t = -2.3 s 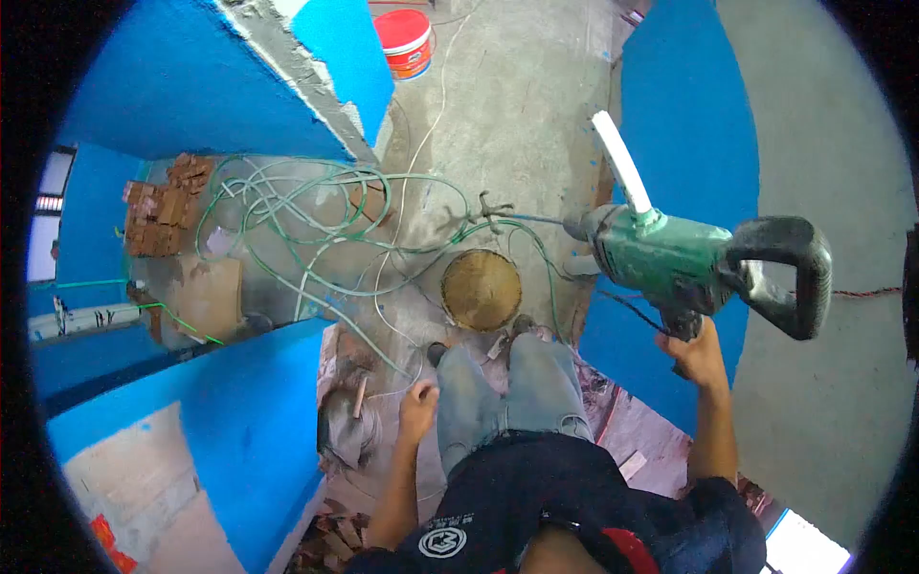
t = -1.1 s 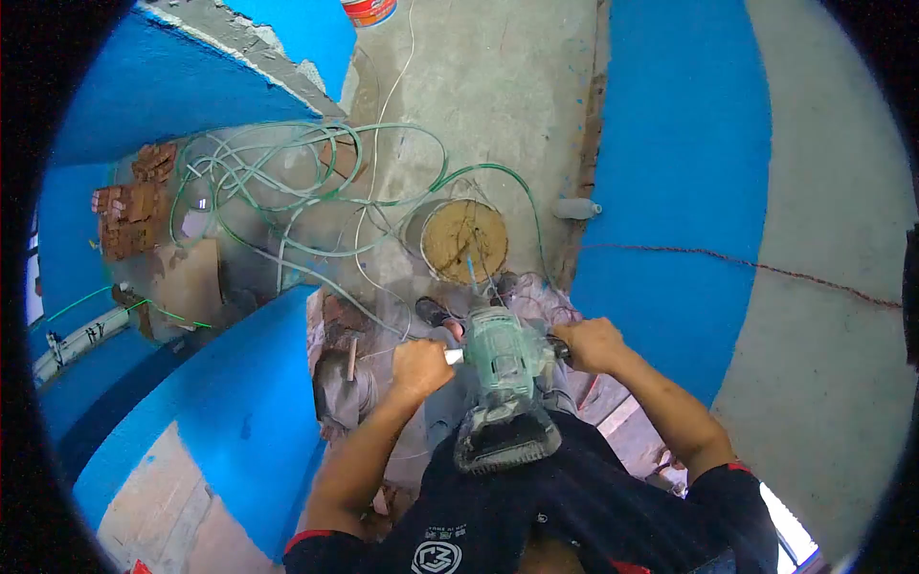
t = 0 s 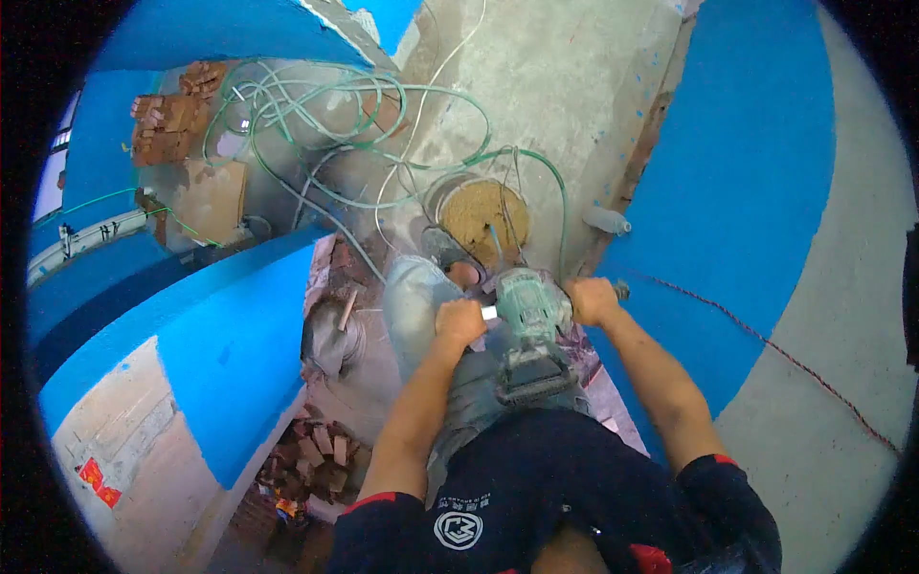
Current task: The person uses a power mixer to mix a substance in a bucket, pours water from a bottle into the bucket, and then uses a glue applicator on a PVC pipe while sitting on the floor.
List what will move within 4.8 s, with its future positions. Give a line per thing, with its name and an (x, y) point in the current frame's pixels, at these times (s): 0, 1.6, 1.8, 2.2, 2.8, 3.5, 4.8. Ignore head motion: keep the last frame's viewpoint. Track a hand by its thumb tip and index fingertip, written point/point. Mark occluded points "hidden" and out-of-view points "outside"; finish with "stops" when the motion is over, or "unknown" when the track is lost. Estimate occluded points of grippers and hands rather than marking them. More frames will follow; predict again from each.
green power mixer: (527, 307) (532, 286) (530, 286) (531, 283) (526, 280) (531, 271) (536, 280)
left hand: (492, 324)/(472, 318) (490, 314)/(487, 315) (492, 315)/(488, 315) (503, 315)/(486, 317) (497, 318)/(492, 317) (513, 314)/(504, 309) (510, 318)/(505, 318)
right hand: (574, 309)/(573, 295) (584, 277)/(578, 266) (583, 273)/(577, 263) (580, 269)/(572, 255) (571, 252)/(563, 244) (562, 234)/(556, 230) (573, 245)/(566, 234)

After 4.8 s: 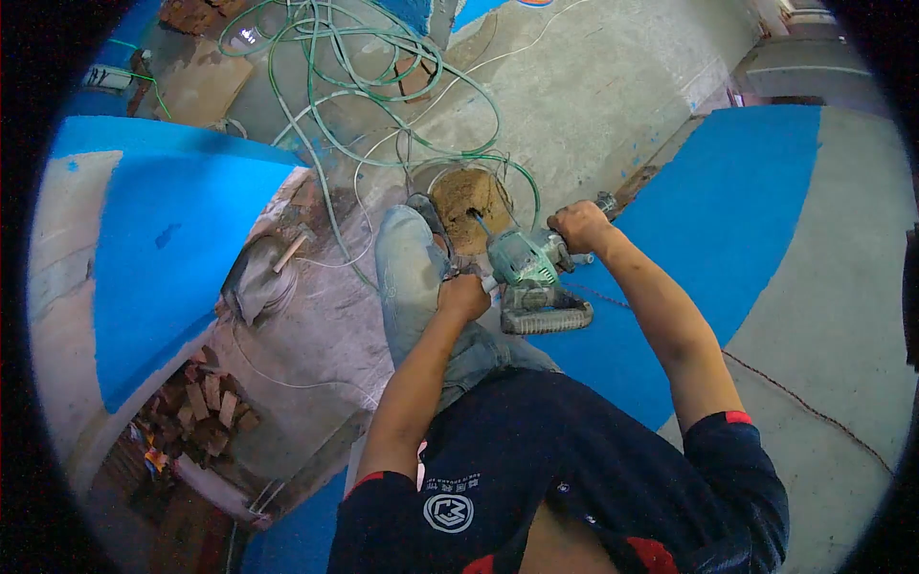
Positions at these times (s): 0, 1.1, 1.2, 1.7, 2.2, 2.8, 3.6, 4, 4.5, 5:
green power mixer: (523, 263) (522, 260) (521, 261) (523, 259) (499, 236) (359, 192) (384, 188) (398, 193) stops
clear plastic water bottle: (579, 257) (579, 257) (579, 257) (579, 257) (579, 257) (579, 257) (518, 266) (490, 271) stops
left hand: (485, 291)/(477, 292) (490, 293)/(481, 295) (488, 294)/(480, 294) (486, 296)/(482, 286) (479, 275)/(475, 270) (373, 236)/(360, 237) (403, 230)/(393, 229) (420, 232)/(407, 228) (419, 231)/(411, 236) (423, 230)/(415, 235)
right hand: (567, 241)/(563, 231) (565, 238)/(559, 230) (564, 237)/(558, 229) (554, 225)/(546, 219) (543, 211)/(542, 187) (545, 248)/(554, 258) (526, 270)/(513, 264) (486, 256)/(474, 269) (489, 249)/(477, 265) (490, 247)/(477, 266)

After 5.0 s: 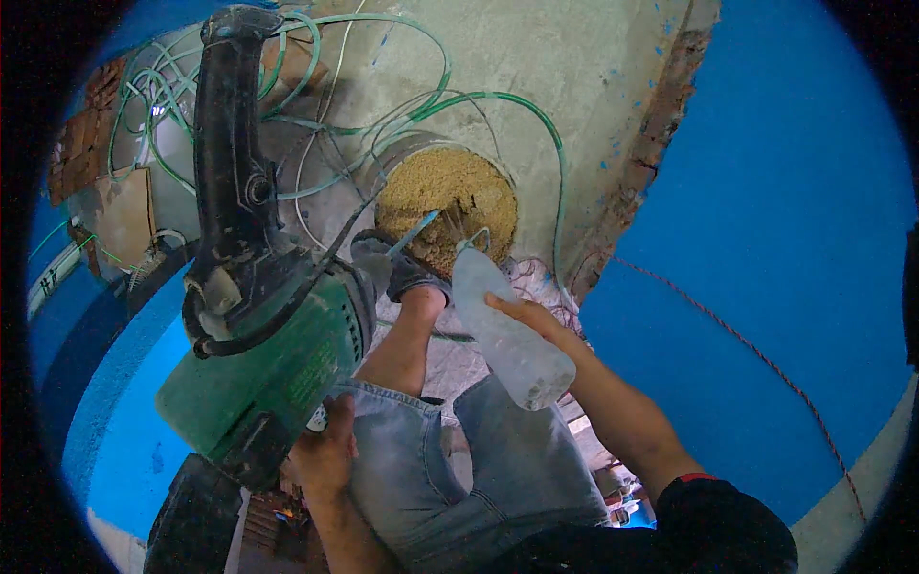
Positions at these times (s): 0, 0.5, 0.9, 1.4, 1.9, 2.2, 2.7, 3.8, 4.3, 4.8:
green power mixer: (273, 359) (271, 363) (270, 367) (266, 372) (268, 370) (295, 355) (555, 360) (564, 373) (556, 372) (555, 371)
clear plastic water bottle: (508, 330) (507, 324) (504, 323) (503, 324) (571, 257) (628, 114) stops
left hand: (346, 398)/(339, 415) (345, 398)/(333, 402) (342, 399)/(336, 409) (337, 403)/(325, 407) (340, 406)/(323, 405) (351, 402)/(340, 389) (501, 414)/(477, 399) (497, 420)/(487, 405) (495, 414)/(482, 402) (496, 412)/(486, 400)
right hand: (492, 297)/(485, 321) (489, 291)/(485, 312) (483, 290)/(477, 307) (483, 293)/(475, 302) (573, 250)/(584, 245) (634, 196)/(659, 180) (660, 325)/(626, 282) (645, 353)/(634, 325) (640, 348)/(623, 322) (641, 344)/(619, 321)

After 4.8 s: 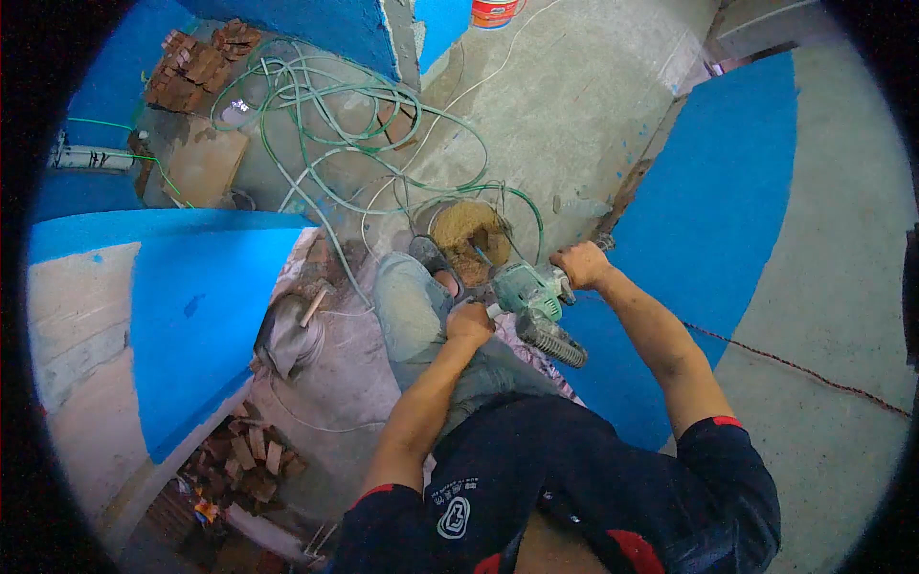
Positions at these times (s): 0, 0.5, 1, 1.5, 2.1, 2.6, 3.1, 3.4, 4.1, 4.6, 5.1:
green power mixer: (527, 291) (520, 273) (514, 270) (530, 271) (541, 280) (545, 287) (542, 291) (537, 294) (528, 294) (523, 287) (524, 275)
left hand: (490, 321)/(484, 319) (499, 316)/(490, 313) (500, 314)/(494, 312) (515, 316)/(502, 309) (525, 316)/(507, 317) (518, 325)/(509, 317) (512, 331)/(504, 326) (511, 335)/(499, 328) (508, 336)/(497, 335) (509, 328)/(500, 326) (516, 318)/(507, 319)
right hand: (570, 275)/(559, 264) (541, 234)/(538, 232) (530, 229)/(523, 225) (559, 232)/(550, 228) (578, 247)/(568, 241) (582, 259)/(576, 251) (585, 263)/(576, 256) (576, 267)/(571, 259) (567, 262)/(555, 252) (543, 244)/(537, 240) (539, 231)/(535, 228)

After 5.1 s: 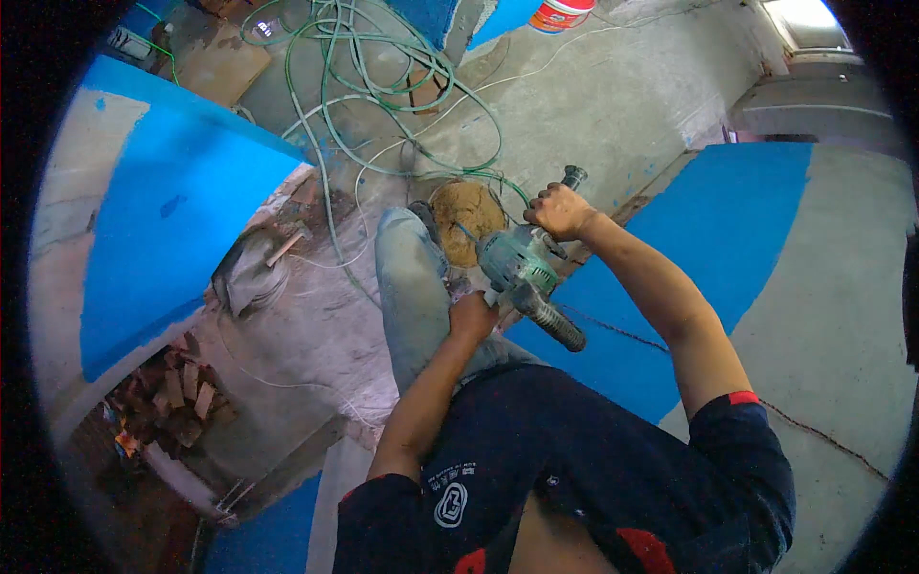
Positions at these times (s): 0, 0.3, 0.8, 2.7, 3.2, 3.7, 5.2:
green power mixer: (515, 263) (521, 262) (523, 261) (520, 281) (512, 278) (519, 286) (560, 324)
left hand: (495, 304)/(485, 303) (496, 306)/(489, 300) (507, 303)/(490, 301) (488, 321)/(478, 310) (488, 321)/(474, 315) (471, 309)/(471, 305) (288, 129)/(280, 134)
right hand: (543, 223)/(540, 219) (548, 221)/(544, 217) (548, 220)/(546, 216) (568, 260)/(562, 251) (553, 246)/(544, 238) (559, 277)/(553, 268) (597, 345)/(612, 351)

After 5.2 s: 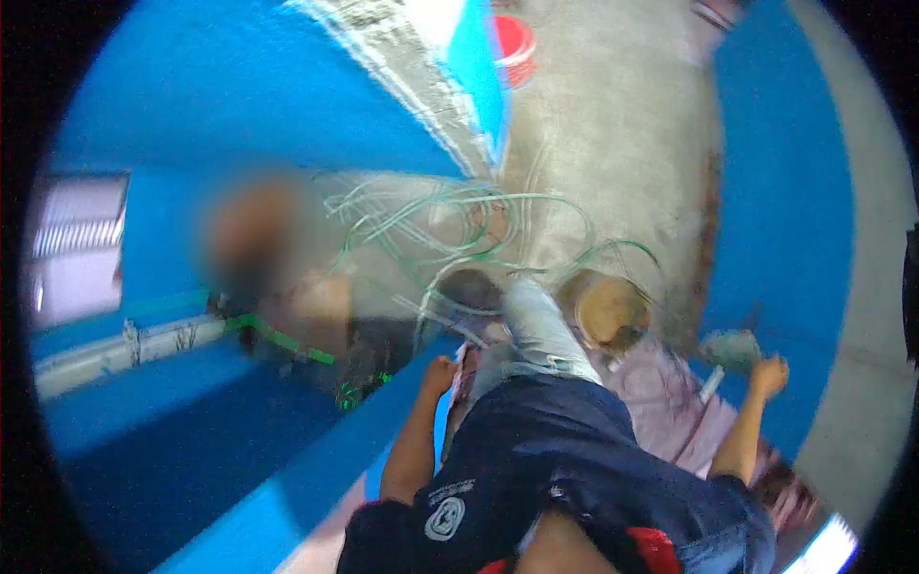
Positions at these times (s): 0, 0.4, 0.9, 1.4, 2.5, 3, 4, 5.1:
clear plastic water bottle: (689, 230) (689, 230) (689, 230) (698, 241) (396, 234) (312, 164) (210, 245) (214, 262)
left hand: (457, 363)/(449, 366) (460, 339)/(450, 347) (466, 334)/(457, 334) (488, 348)/(481, 347) (427, 250)/(387, 236) (310, 176)/(288, 177) (196, 261)/(196, 249) (200, 275)/(211, 266)
right hand: (765, 360)/(776, 356) (749, 317)/(758, 317) (684, 255)/(690, 273) (669, 248)/(667, 252) (438, 280)/(437, 237) (332, 188)/(333, 159) (214, 258)/(217, 233) (214, 277)/(216, 251)

